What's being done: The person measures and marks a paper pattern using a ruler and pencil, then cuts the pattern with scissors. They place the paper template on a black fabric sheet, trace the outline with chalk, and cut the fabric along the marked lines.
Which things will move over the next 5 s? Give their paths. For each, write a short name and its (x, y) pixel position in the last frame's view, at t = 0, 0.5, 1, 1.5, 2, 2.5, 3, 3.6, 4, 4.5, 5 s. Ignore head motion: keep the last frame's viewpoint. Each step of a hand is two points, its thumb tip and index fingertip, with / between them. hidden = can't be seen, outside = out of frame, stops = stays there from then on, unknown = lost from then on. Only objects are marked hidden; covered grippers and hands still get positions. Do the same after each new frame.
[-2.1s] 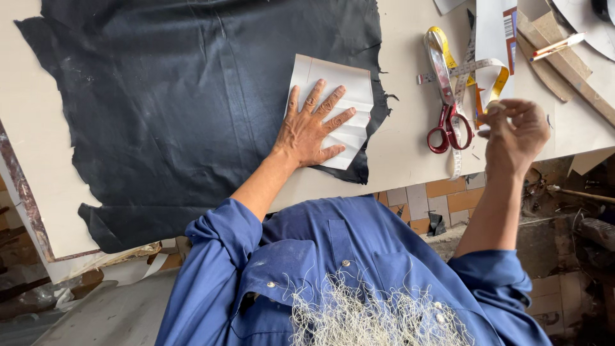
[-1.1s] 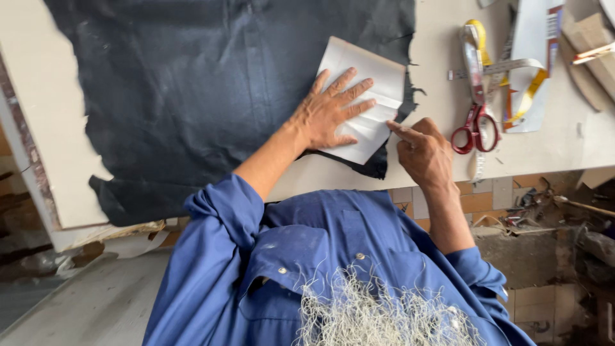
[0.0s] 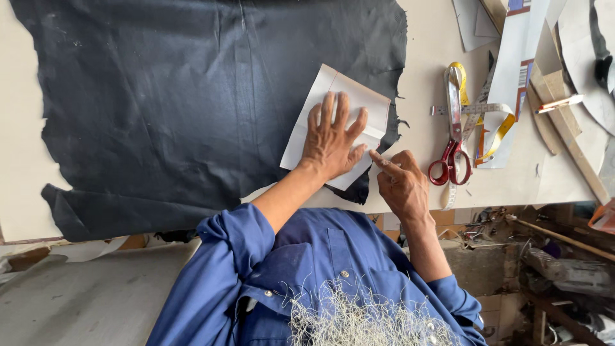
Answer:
tailor's chalk: (375, 157) (347, 73) (341, 70) (401, 96) (331, 64) (408, 107) (394, 99) (385, 141) (387, 145) (384, 148) (379, 156)
left hand: (362, 146)/(362, 111) (364, 151)/(367, 113) (367, 150)/(370, 110) (368, 149)/(374, 108) (365, 149)/(370, 109) (366, 146)/(375, 107) stops
right hand: (386, 173)/(373, 155) (351, 78)/(347, 66) (347, 76)/(346, 66) (413, 103)/(409, 91) (336, 67)/(334, 59) (406, 110)/(411, 104) (394, 110)/(399, 99) (383, 144)/(386, 141) (385, 150)/(389, 143) (383, 149)/(385, 148) (379, 163)/(383, 158)

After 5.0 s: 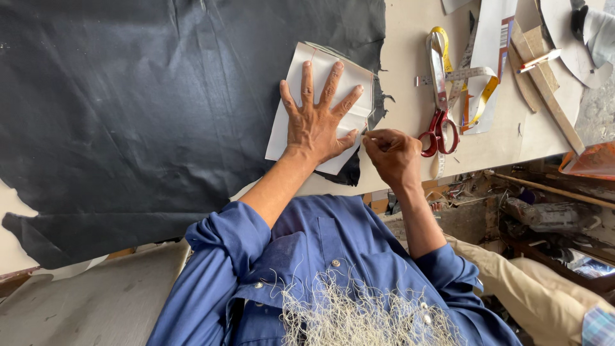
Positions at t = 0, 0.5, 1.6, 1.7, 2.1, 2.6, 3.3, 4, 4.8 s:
white paper pattern: (321, 107) (321, 107) (321, 107) (321, 107) (321, 107) (321, 107) (321, 107) (321, 107) (335, 121)
tailor's chalk: (366, 136) (365, 149) (337, 177) (338, 180) (340, 193) (325, 194) (302, 195) (347, 195) (384, 165)
left hand: (354, 136)/(360, 89) (356, 144)/(361, 89) (353, 141)/(357, 91) (351, 137)/(359, 90) (312, 136)/(348, 90) (304, 106)/(350, 91) (312, 106)/(352, 89) (310, 104)/(354, 89) (296, 154)/(346, 90)
right hand: (367, 144)/(370, 138) (362, 151)/(363, 154) (335, 180)/(337, 171) (336, 177)/(337, 165) (332, 180)/(333, 164) (294, 169)/(291, 164) (316, 175)/(314, 167) (354, 186)/(353, 177) (364, 151)/(365, 136)

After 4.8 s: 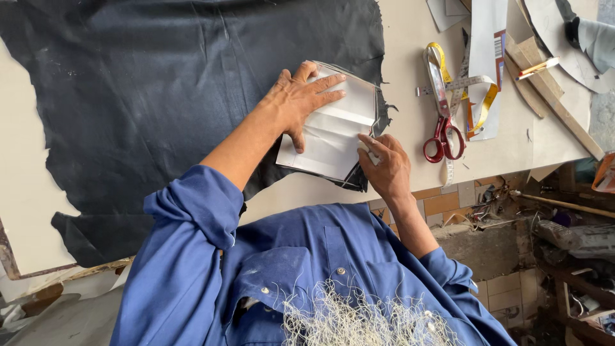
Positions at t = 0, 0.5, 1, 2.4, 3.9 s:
white paper pattern: (329, 121) (330, 120) (324, 128) (320, 123) (440, 69)
tailor's chalk: (370, 154) (373, 155) (365, 161) (349, 58) (505, 53)
red-handled scissors: (442, 110) (442, 110) (442, 110) (442, 110) (433, 230)
left hand: (294, 156)/(340, 94) (294, 155)/(340, 92) (352, 137)/(346, 98) (351, 141)/(350, 109) (331, 207)/(329, 207)
right hand: (361, 151)/(361, 136) (361, 151)/(361, 135) (364, 158)/(365, 141) (360, 71)/(356, 59) (468, 242)/(458, 253)

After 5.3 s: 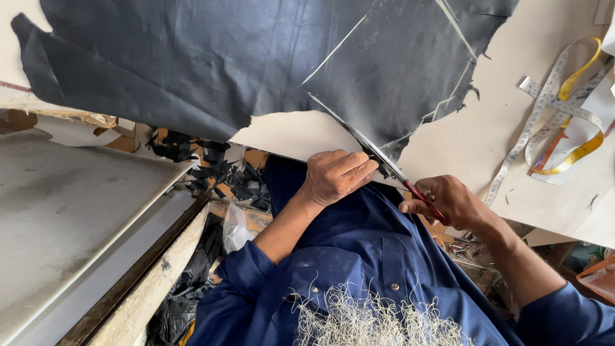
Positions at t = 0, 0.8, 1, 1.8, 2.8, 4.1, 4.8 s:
red-handled scissors: (394, 172) (374, 147) (379, 143) (370, 140) (385, 62) (381, 153) (412, 121)
large black leather sheet: (250, 53) (264, 46) (274, 27) outside outside outside outside
left hand: (373, 165)/(374, 164) (377, 173)/(371, 172) (346, 154)/(343, 147) (346, 77)/(342, 74) (345, 57)/(343, 59) (401, 78)/(412, 83) (412, 79)/(418, 83)
right hand: (403, 208)/(424, 213) (373, 179)/(397, 182) (371, 181)/(397, 182) (344, 177)/(330, 199) (345, 85)/(329, 111) (355, 186)/(324, 191) (378, 129)/(352, 143)

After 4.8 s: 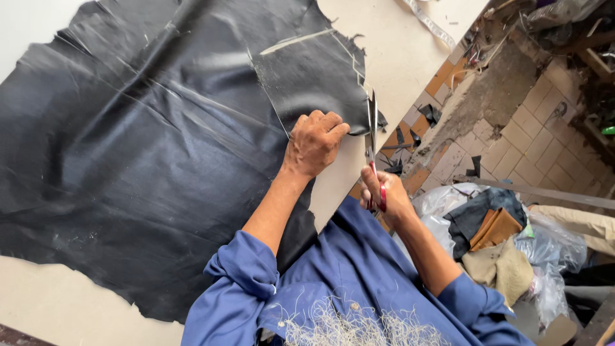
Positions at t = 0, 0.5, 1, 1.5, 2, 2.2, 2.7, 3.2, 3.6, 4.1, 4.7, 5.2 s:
red-handled scissors: (372, 158) (393, 151) (403, 153) (385, 151) (376, 147) (372, 153) (405, 139) (407, 136) (380, 144) (368, 141) (397, 124) (399, 118)
large black leather sheet: (173, 154) (181, 158) (197, 168) (198, 169) (209, 167) (216, 169) (211, 167) (202, 163) (200, 162) (207, 161) (215, 191) (223, 194)
left hand: (339, 132)/(344, 128) (349, 139)/(351, 137) (346, 151)/(353, 145) (343, 150)/(348, 149) (345, 151)/(349, 150) (344, 151)/(348, 150) (347, 152)/(351, 150) (346, 151)/(350, 149) (340, 153)/(344, 148) (343, 156)/(346, 153) (351, 164)/(351, 158) (348, 159)/(349, 154)
right hand: (363, 167)/(362, 186) (400, 170)/(406, 188) (411, 171)/(422, 185) (394, 165)/(399, 191) (379, 159)/(380, 183) (373, 162)/(368, 189) (409, 158)/(420, 171) (418, 156)/(425, 168) (394, 158)/(393, 187) (370, 143)/(359, 170) (400, 146)/(411, 157) (399, 140)/(413, 152)

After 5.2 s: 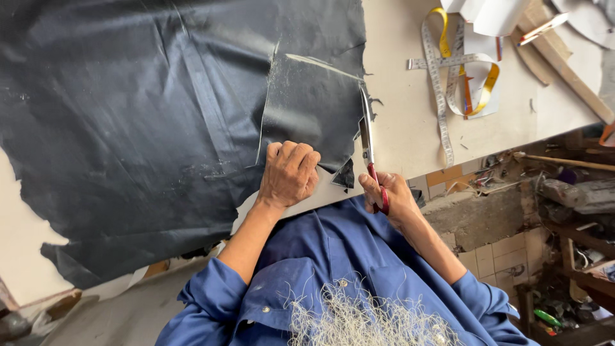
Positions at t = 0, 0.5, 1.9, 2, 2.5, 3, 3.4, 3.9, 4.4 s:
red-handled scissors: (369, 157) (375, 144) (366, 76) (364, 77) (368, 84) (404, 76) (362, 79) stops
large black leather sheet: (178, 115) (170, 126) (192, 135) (191, 136) (167, 161) (167, 161) (146, 133) (159, 97) (128, 134)
small black leather panel: hidden hidden hidden hidden (322, 158) (322, 170) (347, 144) (357, 116) (364, 40)
left hand: (311, 164)/(315, 157) (316, 169)/(319, 162) (337, 163)/(335, 157) (338, 165)/(335, 157) (343, 188)/(341, 183) (343, 185)/(341, 177) (254, 145)/(238, 116) (59, 171)/(44, 178) (71, 245)/(55, 250)
right hand: (361, 174)/(366, 193) (374, 160)/(381, 181) (383, 103)/(415, 93) (375, 99)/(407, 90) (393, 105)/(410, 90) (413, 111)/(421, 88) (382, 141)/(379, 128) (360, 48)/(379, 50) outside

